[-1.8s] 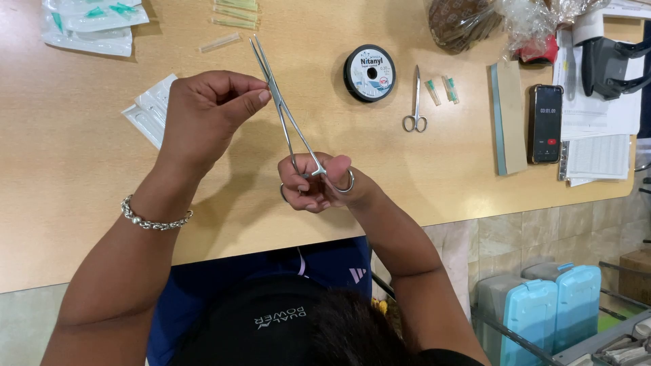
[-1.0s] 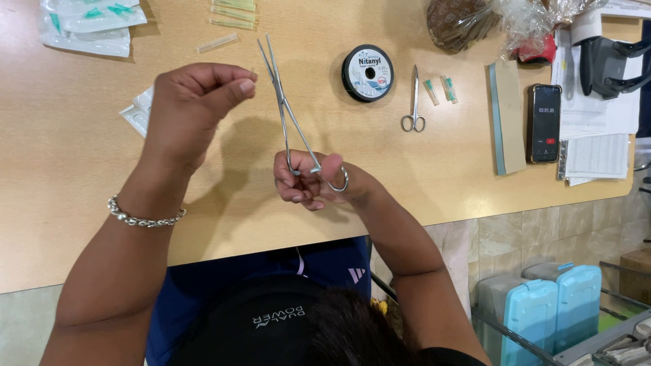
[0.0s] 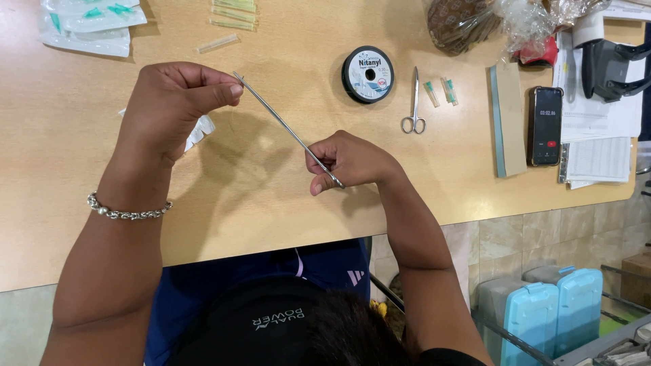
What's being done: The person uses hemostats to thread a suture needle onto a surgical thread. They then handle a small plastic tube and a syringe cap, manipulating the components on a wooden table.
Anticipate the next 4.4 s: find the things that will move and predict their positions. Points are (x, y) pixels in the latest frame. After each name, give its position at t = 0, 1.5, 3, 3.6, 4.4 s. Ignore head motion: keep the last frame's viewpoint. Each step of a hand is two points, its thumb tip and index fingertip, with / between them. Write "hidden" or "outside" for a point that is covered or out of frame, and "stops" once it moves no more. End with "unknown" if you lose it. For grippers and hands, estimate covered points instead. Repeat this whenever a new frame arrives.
steel hemostat forceps: (290, 131) (291, 133) (286, 189) (285, 163) (285, 163)
thin suture needle with yellow-green thread: (241, 82) (246, 89) (200, 57) (244, 71) (266, 88)
left hand: (242, 92)/(238, 86) (242, 99)/(238, 90) (199, 59)/(205, 56) (237, 70)/(237, 70) (258, 94)/(260, 97)
right hand: (310, 194)/(328, 174) (303, 192)/(329, 178) (331, 219)/(323, 177) (296, 80)/(294, 64) (291, 76)/(277, 83)

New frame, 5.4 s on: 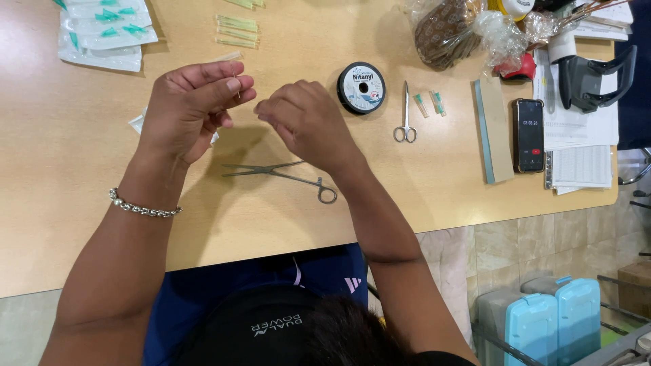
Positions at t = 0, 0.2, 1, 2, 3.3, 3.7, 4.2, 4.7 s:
thin suture needle with yellow-green thread: (239, 95) (260, 95) hidden hidden (255, 94) (270, 90) (266, 87) (272, 93)
left hand: (242, 81)/(241, 70) (253, 97)/(254, 83) (275, 117)/(281, 100) (246, 126)/(261, 113) (258, 111)/(262, 90) (262, 100)/(258, 115) (257, 100)/(252, 116) (266, 104)/(274, 103)
right hand: (265, 112)/(258, 113) (266, 106)/(261, 103) (296, 89)/(293, 87) (283, 96)/(272, 100) (269, 109)/(267, 107) (269, 110)/(272, 113) (270, 101)/(268, 99) (269, 99)/(267, 106)

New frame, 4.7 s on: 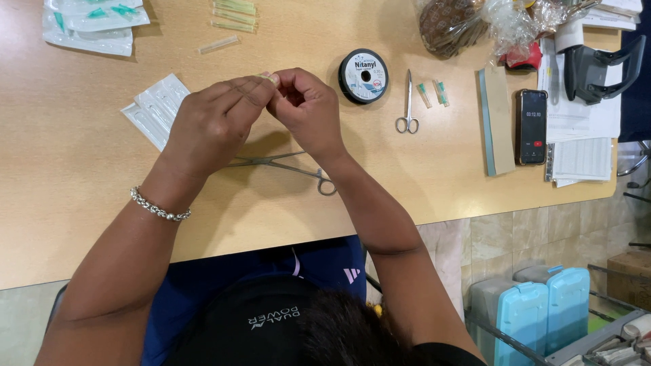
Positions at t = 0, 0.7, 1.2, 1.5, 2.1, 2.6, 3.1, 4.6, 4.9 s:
thin suture needle with yellow-green thread: (270, 77) (263, 97) (268, 113) (268, 126) (269, 118) (269, 105) (271, 89) (274, 108) (263, 103)
left hand: (263, 88)/(272, 87) (264, 125)/(268, 99) (261, 130)/(245, 84) (260, 138)/(251, 92) (266, 121)/(247, 74) (268, 106)/(246, 61) (261, 92)/(233, 52) (259, 101)/(238, 74) (261, 101)/(243, 78)
right hand: (267, 83)/(265, 91) (273, 111)/(260, 62) (269, 128)/(255, 77) (264, 144)/(255, 127) (273, 113)/(272, 115) (274, 101)/(272, 101) (275, 97)/(278, 78) (266, 112)/(254, 91) (267, 109)/(261, 100)

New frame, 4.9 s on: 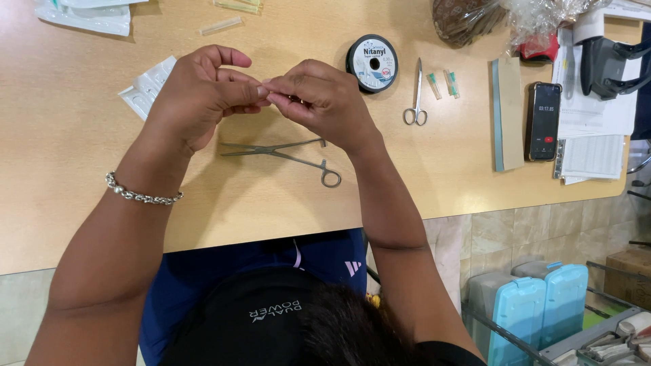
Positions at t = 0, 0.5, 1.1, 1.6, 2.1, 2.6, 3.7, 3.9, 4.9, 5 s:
thin suture needle with yellow-green thread: (267, 89) (275, 92) (297, 83) (305, 73) (299, 74) (298, 74) (280, 70) stops
clear plastic needle cap: (221, 25) (221, 25) (220, 25) (255, 61) (258, 66) (260, 67) (260, 66) (260, 66) (264, 71) (265, 70)
left hand: (265, 87)/(247, 62) (264, 92)/(245, 64) (207, 34)/(204, 1) (234, 63)/(262, 55) (227, 65)/(263, 60) (227, 66)/(263, 61) (221, 73)/(259, 58) (221, 72)/(259, 58) (232, 78)/(264, 67) (241, 79)/(269, 66)
right hand: (271, 95)/(265, 86) (272, 91)/(272, 91) (287, 82)/(286, 86) (302, 73)/(301, 79) (301, 73)/(301, 81) (300, 76)/(298, 82) (288, 69)/(285, 65) (290, 68)/(285, 64) (281, 80)/(278, 57) (282, 76)/(278, 62)

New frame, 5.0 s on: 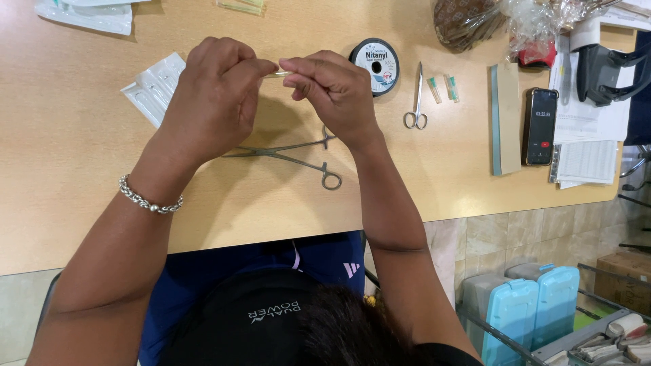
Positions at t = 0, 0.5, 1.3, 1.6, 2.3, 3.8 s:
thin suture needle with yellow-green thread: (281, 74) (288, 74) (286, 89) hidden hidden hidden
clear plastic needle cap: (276, 74) (277, 81) (280, 90) (281, 90) (280, 87) (267, 77)
left hand: (244, 81)/(273, 68) (273, 90)/(289, 70) (284, 88)/(277, 105) (280, 91)/(271, 106) (277, 90)/(279, 96) (268, 83)/(262, 44)
right hand: (286, 78)/(282, 65) (280, 106)/(290, 35) (282, 99)/(277, 75) (281, 100)/(278, 81) (277, 98)/(279, 78) (273, 79)/(272, 65)

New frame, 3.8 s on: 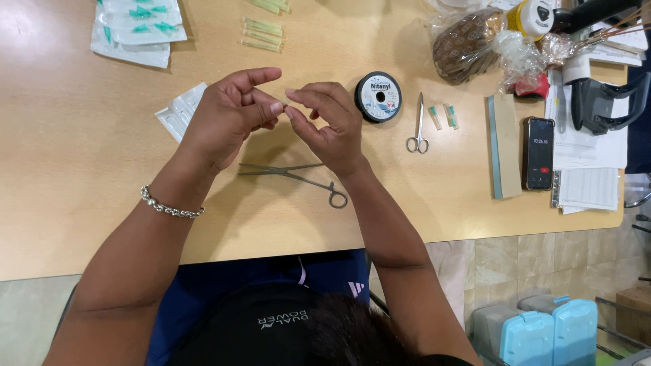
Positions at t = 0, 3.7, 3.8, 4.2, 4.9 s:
clear plastic needle cap: (283, 105) (309, 61) stops
hypodermic needle with green hub: hidden outside outside outside (327, 51)
clear plastic needle cap: hidden outside outside outside (316, 51)
left hand: (284, 110)/(280, 77) (335, 156)/(334, 118) (317, 104)/(313, 64) (270, 76)/(267, 53) (280, 95)/(278, 64)

